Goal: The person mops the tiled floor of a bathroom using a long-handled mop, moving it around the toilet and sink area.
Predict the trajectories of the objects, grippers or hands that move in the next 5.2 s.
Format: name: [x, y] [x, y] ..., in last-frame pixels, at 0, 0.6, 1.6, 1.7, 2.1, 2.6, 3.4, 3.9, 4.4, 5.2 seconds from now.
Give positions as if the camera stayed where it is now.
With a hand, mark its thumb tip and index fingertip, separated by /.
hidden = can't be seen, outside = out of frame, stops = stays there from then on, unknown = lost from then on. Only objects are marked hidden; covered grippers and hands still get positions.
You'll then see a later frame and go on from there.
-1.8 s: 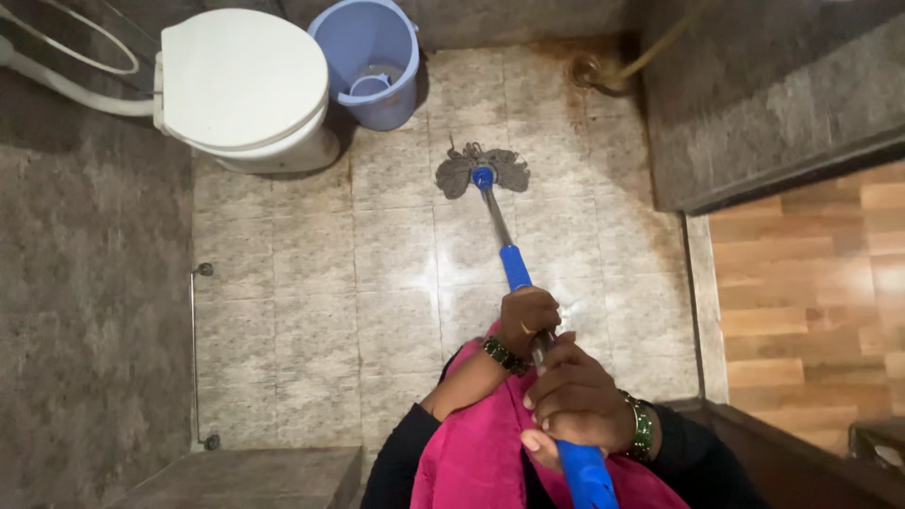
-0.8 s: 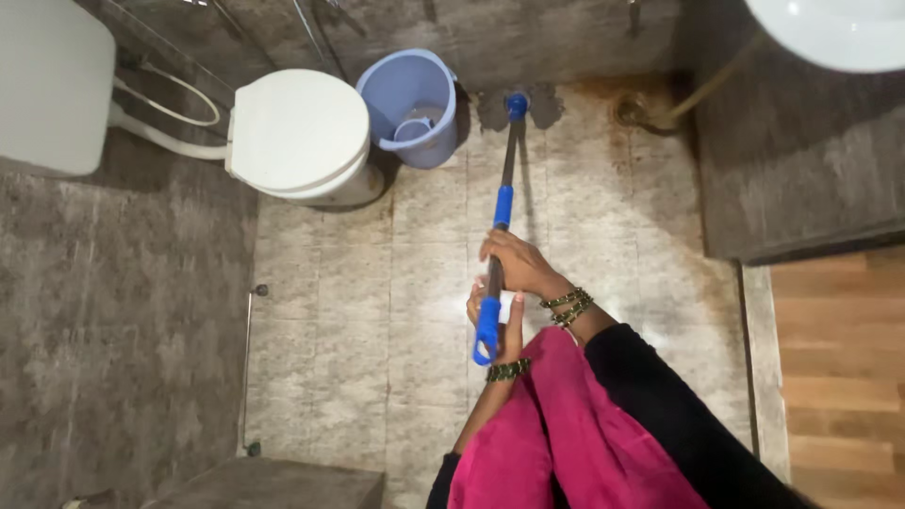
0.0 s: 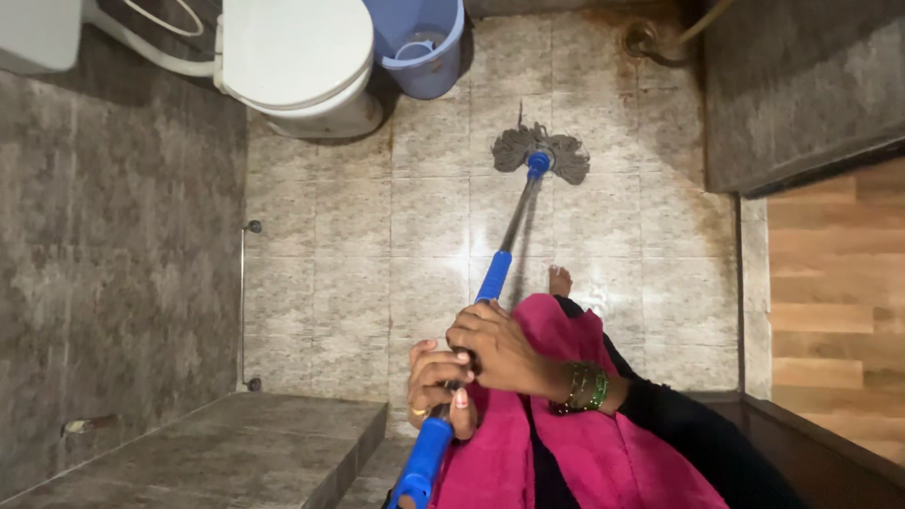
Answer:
long-handled mop with blue grips and grey head: [495, 277] [538, 219] [541, 242] [542, 265] [558, 296] [618, 253] [662, 231] [664, 334] [547, 363] [697, 337]
left hand: [462, 387]/[452, 393] [518, 302]/[506, 303] [503, 321]/[497, 302] [487, 347]/[480, 330] [511, 404]/[501, 402] [604, 340]/[596, 342] [651, 307]/[645, 306] [623, 447]/[601, 445] outside [757, 436]/[723, 335]
right hand: [462, 362]/[453, 345] [512, 287]/[502, 275] [488, 295]/[499, 286] [477, 319]/[492, 310] [499, 359]/[505, 349] [578, 314]/[582, 308] [604, 286]/[624, 283] [573, 373]/[600, 372] [504, 412]/[521, 400] [748, 416]/[757, 398]

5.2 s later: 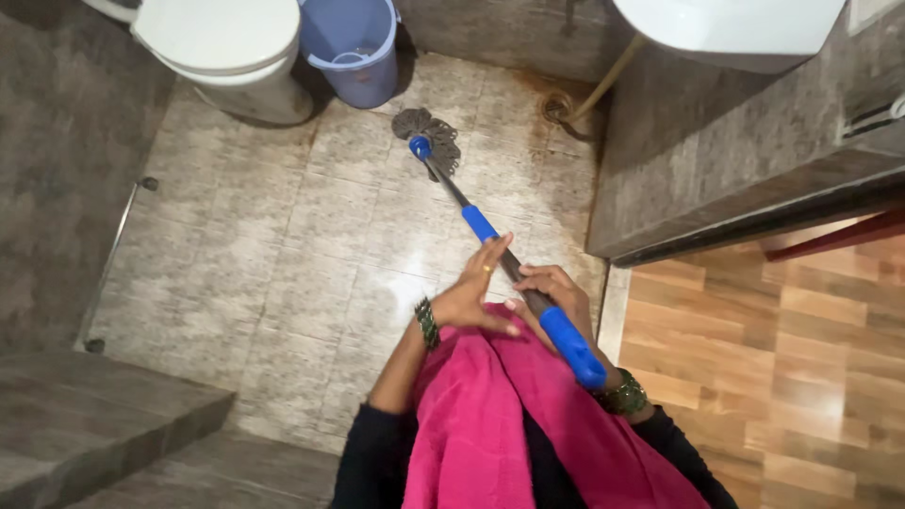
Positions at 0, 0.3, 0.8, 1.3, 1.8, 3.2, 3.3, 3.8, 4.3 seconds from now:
long-handled mop with blue grips and grey head: [481, 226] [536, 258] [563, 242] [478, 159] [514, 184] [411, 212] [378, 202] [433, 234] [645, 359]
left hand: [521, 328]/[512, 235] [569, 300]/[583, 255] [616, 275]/[608, 271] [520, 196]/[515, 192] [550, 239]/[541, 221] [458, 230]/[451, 221] [423, 218]/[422, 209] [497, 238]/[477, 235] [737, 332]/[714, 328]
right hand: [509, 303]/[518, 286] [629, 385]/[634, 364] [690, 333]/[693, 341] [539, 238]/[546, 240] [576, 277]/[577, 261] [488, 266]/[486, 267] [442, 262]/[439, 261] [532, 293]/[527, 280] outside

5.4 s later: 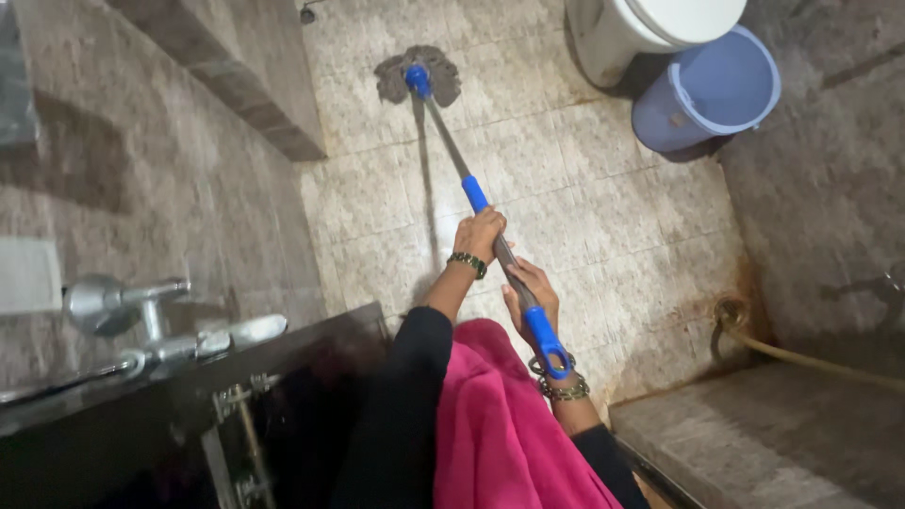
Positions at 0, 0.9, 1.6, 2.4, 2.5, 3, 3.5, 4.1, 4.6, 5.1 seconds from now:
long-handled mop with blue grips and grey head: [475, 195] [630, 500] [471, 280] [524, 132] [536, 118] [547, 127] [517, 238] [487, 433] [467, 307] [444, 158]
left hand: [511, 241]/[500, 230] outside/[692, 508] [520, 295]/[511, 293] [568, 149]/[556, 140] [581, 144]/[560, 122] [645, 173]/[611, 169] [613, 295]/[598, 303] outside [537, 407]/[523, 420] [505, 211]/[498, 213]
right hand: [505, 286]/[511, 269] outside [562, 372]/[563, 376] [624, 173]/[629, 168] [627, 147]/[630, 146] [571, 196]/[556, 184] [522, 301]/[524, 273] [474, 482]/[484, 461] [464, 346]/[471, 341] [460, 205]/[457, 197]

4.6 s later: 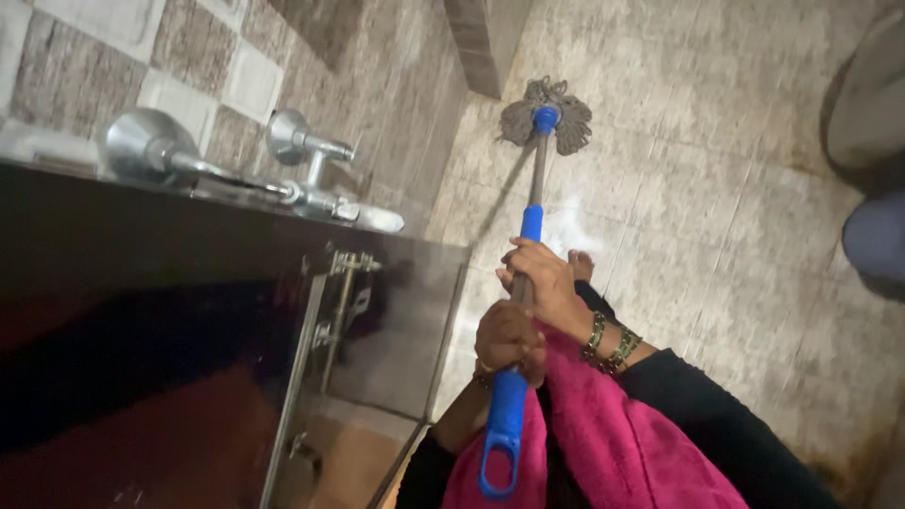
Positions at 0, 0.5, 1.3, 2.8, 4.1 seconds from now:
long-handled mop with blue grips and grey head: [530, 226] [584, 91] [567, 220] [657, 82] [606, 304]
left hand: [544, 346]/[524, 349] [614, 171]/[607, 169] [593, 349]/[570, 315] [663, 172]/[646, 161] [578, 407]/[569, 397]
right hand: [501, 268]/[510, 266] [568, 150]/[571, 140] [545, 273]/[543, 256] [619, 159]/[625, 149] [548, 362]/[557, 353]

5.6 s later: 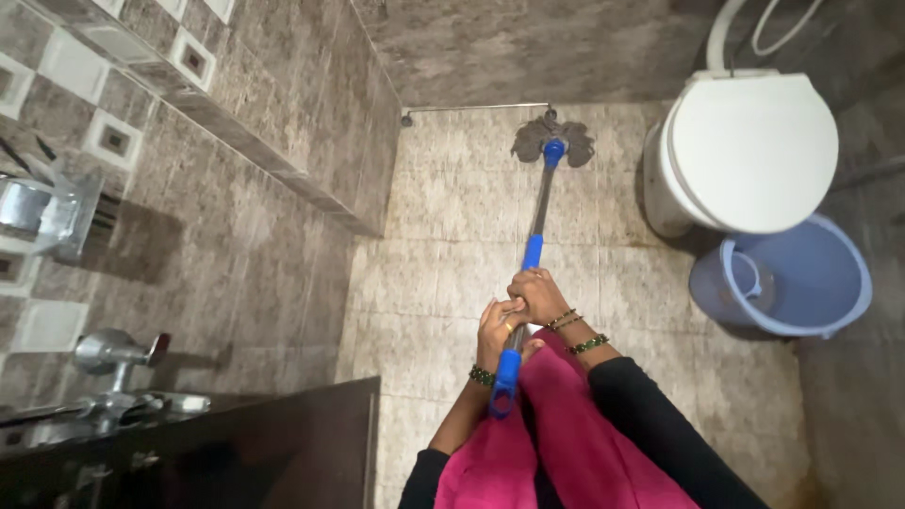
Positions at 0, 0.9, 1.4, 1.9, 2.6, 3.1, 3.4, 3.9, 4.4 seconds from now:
long-handled mop with blue grips and grey head: [532, 253] [440, 423] [542, 274] [606, 184] [578, 237] [533, 327] [568, 358] [632, 336] [616, 234]
left hand: [548, 343]/[528, 316] outside [520, 361]/[511, 346] [601, 275]/[582, 250] [547, 357]/[531, 306] [538, 398]/[546, 360] [615, 453]/[629, 429] [673, 418]/[650, 406] [621, 304]/[616, 298]
right hand: [511, 314]/[516, 302] [399, 474]/[406, 465] [510, 340]/[511, 323] [576, 232]/[576, 227] [559, 317]/[579, 295] [511, 452]/[548, 409] [577, 507]/[591, 496] [647, 460]/[661, 477] [594, 336]/[612, 350]

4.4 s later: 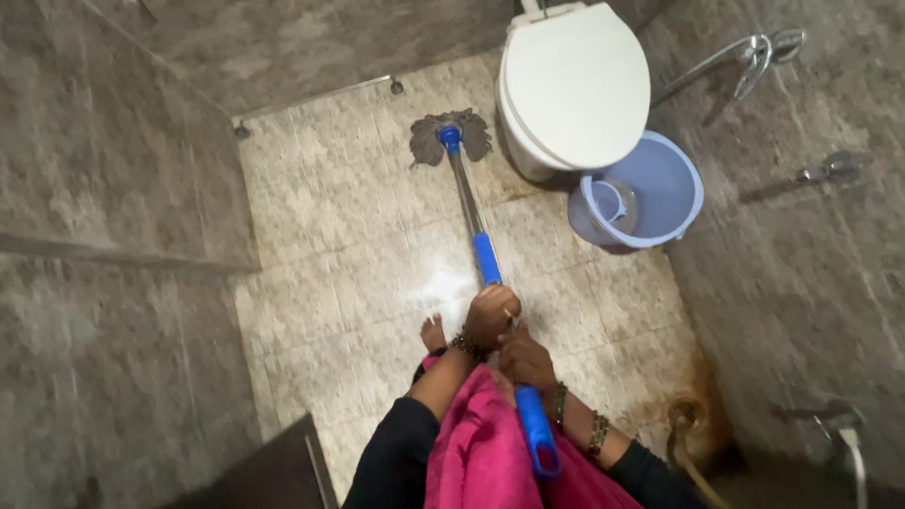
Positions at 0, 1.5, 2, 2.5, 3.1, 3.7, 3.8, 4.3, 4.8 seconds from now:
long-handled mop with blue grips and grey head: [486, 260] [538, 485] [484, 485] [389, 321] [324, 291] outside outside outside [257, 375]
left hand: [518, 319]/[511, 316] outside outside [448, 367]/[442, 352] [365, 333]/[360, 327] outside outside outside [338, 417]/[328, 403]
right hand: [492, 373]/[510, 382] outside outside [427, 418]/[435, 426] [315, 402]/[324, 388] outside outside outside [290, 480]/[289, 482]

